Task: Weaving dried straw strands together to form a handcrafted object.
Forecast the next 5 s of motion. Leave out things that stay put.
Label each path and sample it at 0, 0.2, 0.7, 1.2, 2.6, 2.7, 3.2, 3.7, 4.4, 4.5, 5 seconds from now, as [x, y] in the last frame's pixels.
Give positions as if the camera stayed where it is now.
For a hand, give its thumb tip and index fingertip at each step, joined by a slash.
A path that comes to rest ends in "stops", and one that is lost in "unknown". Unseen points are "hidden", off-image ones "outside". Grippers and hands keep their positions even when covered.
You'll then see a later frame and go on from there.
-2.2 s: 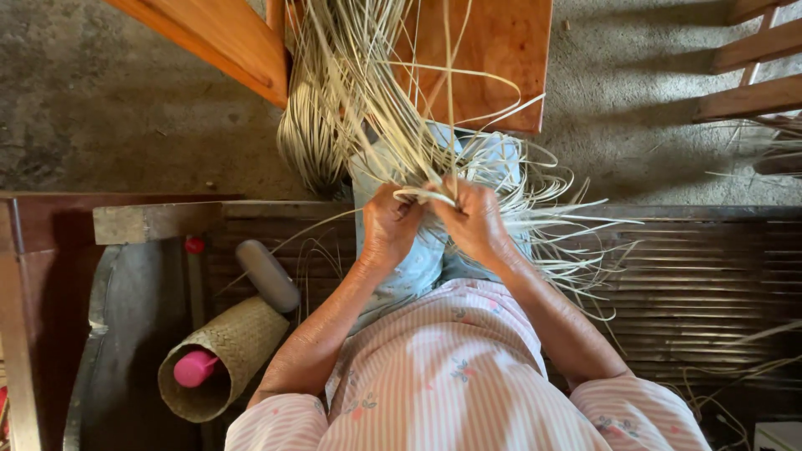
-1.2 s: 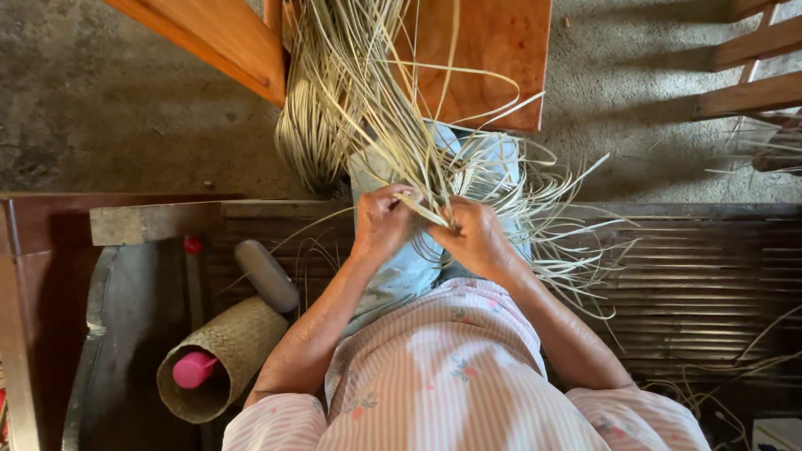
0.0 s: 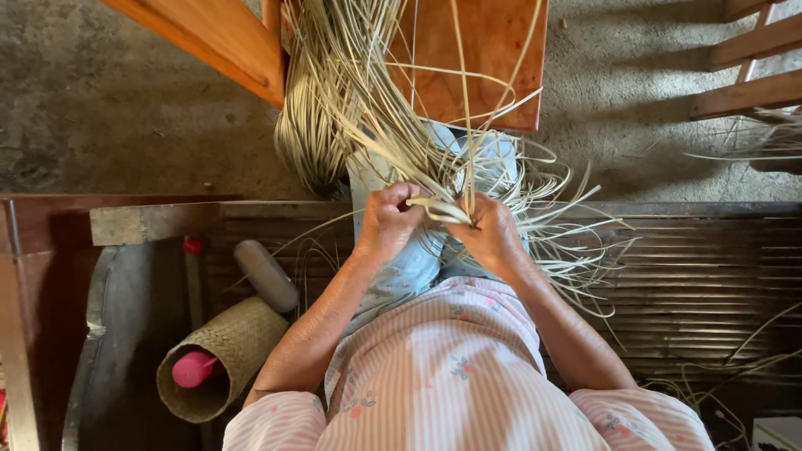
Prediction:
left hand: [428, 208]/[427, 201] [434, 208]/[429, 200] [425, 202]/[418, 199] [425, 201]/[425, 200] [435, 202]/[422, 214] [431, 203]/[423, 211] [432, 207]/[429, 208] [432, 202]/[417, 197] [427, 198]/[423, 190] [433, 198]/[426, 184] [448, 204]/[442, 202]
right hand: [444, 223]/[457, 223] [438, 221]/[454, 231] [432, 205]/[439, 215] [423, 205]/[440, 213] [441, 219]/[455, 218] [441, 226]/[452, 225] [434, 214]/[449, 225] [420, 195]/[438, 208] [433, 228]/[457, 219] [451, 227]/[468, 208] [447, 211]/[457, 214]

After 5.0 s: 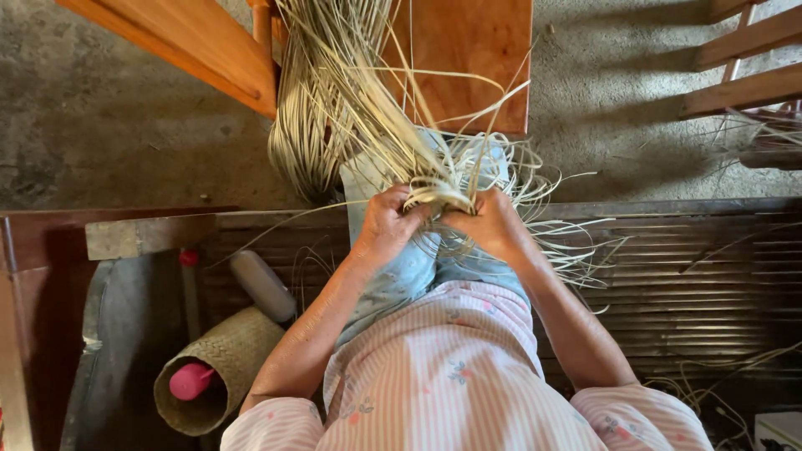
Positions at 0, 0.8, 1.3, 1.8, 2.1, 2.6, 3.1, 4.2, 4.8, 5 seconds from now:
left hand: [440, 208]/[434, 207] [434, 202]/[426, 204] [432, 200]/[430, 197] [433, 198]/[421, 192] [430, 198]/[428, 204] [427, 200]/[420, 201] [416, 196]/[401, 192] [310, 96]/[311, 105] [421, 198]/[409, 210] [428, 196]/[418, 192]
right hand: [439, 215]/[450, 218] [446, 208]/[457, 201] [438, 192]/[452, 197] [420, 197]/[443, 199] [430, 232]/[441, 232] [486, 250]/[498, 225] [526, 212]/[534, 190] [440, 244]/[445, 245] [429, 234]/[439, 233] [432, 228]/[441, 226]

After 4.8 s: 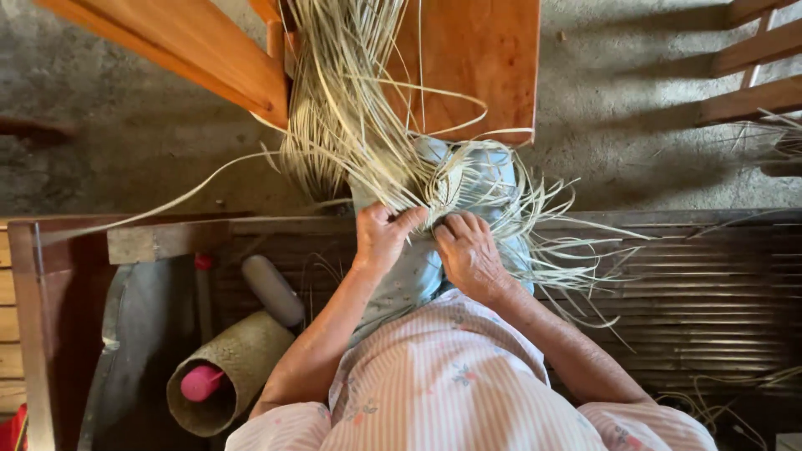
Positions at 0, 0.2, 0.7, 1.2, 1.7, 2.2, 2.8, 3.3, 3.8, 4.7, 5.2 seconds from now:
partly woven straw piece with loose strands: [439, 195] [440, 189] [436, 183] [439, 193] [437, 197] [438, 200] [433, 197] [436, 198] [433, 202] [416, 212] [427, 222]
left hand: [424, 206]/[412, 218] [430, 205]/[421, 200] [432, 203]/[422, 200] [433, 198]/[415, 205] [436, 256]/[434, 265] [401, 220]/[385, 221] [332, 300]/[301, 287] [392, 217]/[388, 228] [401, 232]/[395, 229] [403, 228]/[402, 225] [405, 231]/[403, 229]
right hand: [432, 242]/[442, 241] [435, 236]/[445, 234] [434, 212]/[425, 191] [359, 275]/[348, 262] [423, 229]/[443, 243] [426, 229]/[439, 242] [426, 225]/[441, 241] [429, 226]/[442, 242] [429, 227]/[438, 232] [403, 206]/[399, 204] [381, 217]/[389, 214]

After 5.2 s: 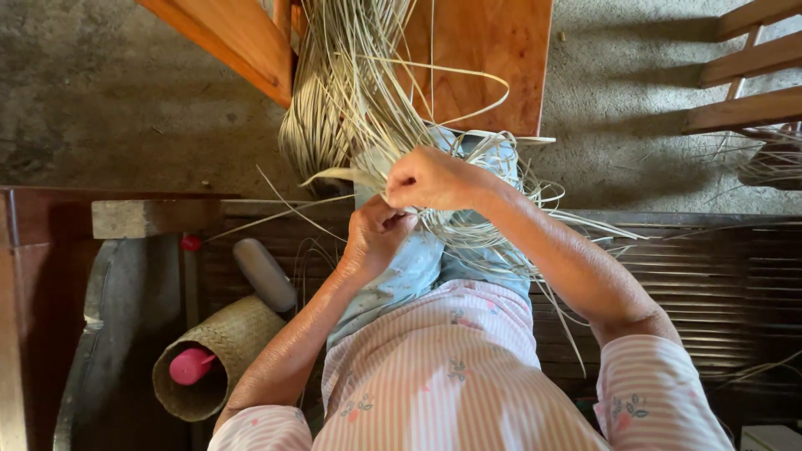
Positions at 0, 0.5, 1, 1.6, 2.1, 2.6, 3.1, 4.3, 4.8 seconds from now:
partly woven straw piece with loose strands: [436, 210] [435, 199] [444, 202] [446, 208] [450, 190] [443, 185] [431, 194] [448, 198] [449, 197]
left hand: [412, 220]/[410, 217] [410, 218]/[403, 220] [416, 218]/[415, 220] [421, 231]/[413, 231] [429, 210]/[430, 209] [424, 213]/[419, 212] [423, 210]/[420, 207] [434, 213]/[427, 206] [435, 210]/[422, 217]
right hand: [390, 203]/[398, 201] [406, 220]/[417, 220] [423, 259]/[424, 258] [438, 249]/[435, 246] [439, 225]/[442, 222] [439, 212]/[424, 209] [425, 196]/[427, 191] [445, 233]/[459, 239] [438, 231]/[446, 234]

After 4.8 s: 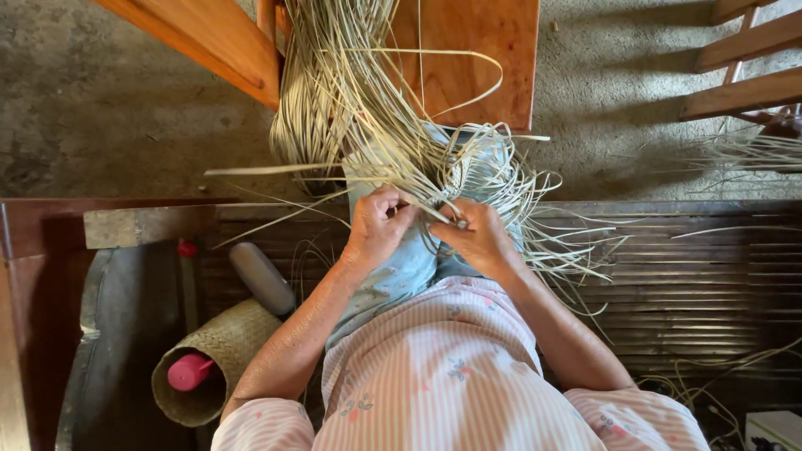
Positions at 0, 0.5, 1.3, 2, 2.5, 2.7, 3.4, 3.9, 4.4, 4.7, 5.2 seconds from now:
partly woven straw piece with loose strands: [440, 194] [431, 188] [423, 192] [439, 200] [440, 201] [441, 200] [433, 191] stops
left hand: [425, 207]/[412, 215] [416, 210]/[412, 210] [420, 209]/[414, 212] [419, 209]/[412, 216] [418, 210]/[412, 217] [420, 211]/[414, 213] [426, 211]/[416, 214] [423, 205]/[419, 203] [422, 200]/[420, 197] [418, 200]/[409, 196] [415, 199]/[406, 203]
right hand: [430, 229]/[438, 231] [430, 212]/[419, 208] [420, 196]/[432, 198] [409, 274]/[416, 270] [435, 231]/[439, 246] [428, 230]/[436, 236] [437, 211]/[446, 227] [424, 197]/[428, 205] [416, 188]/[419, 197] [423, 194]/[425, 195] [427, 207]/[450, 217]

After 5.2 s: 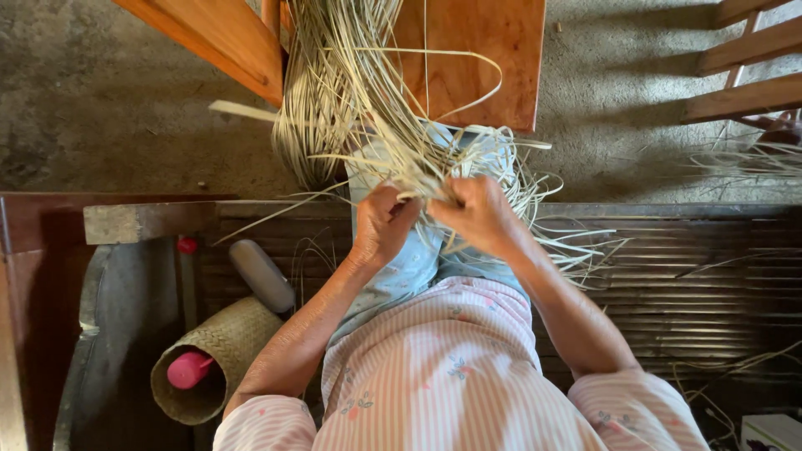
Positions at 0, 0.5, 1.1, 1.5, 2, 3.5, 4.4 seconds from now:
partly woven straw piece with loose strands: [431, 190] [436, 192] [441, 197] [441, 193] [430, 190] [443, 196] [442, 202]
left hand: [418, 197]/[409, 201] [419, 200]/[417, 207] [427, 209]/[414, 216] [428, 207]/[422, 196] [425, 205]/[426, 194] [434, 205]/[422, 215] [441, 210]/[436, 212]
right hand: [431, 206]/[453, 216] [445, 213]/[460, 210] [428, 222]/[444, 233] [431, 214]/[445, 227] [429, 196]/[450, 201] [466, 200]/[485, 210] [448, 223]/[458, 219]

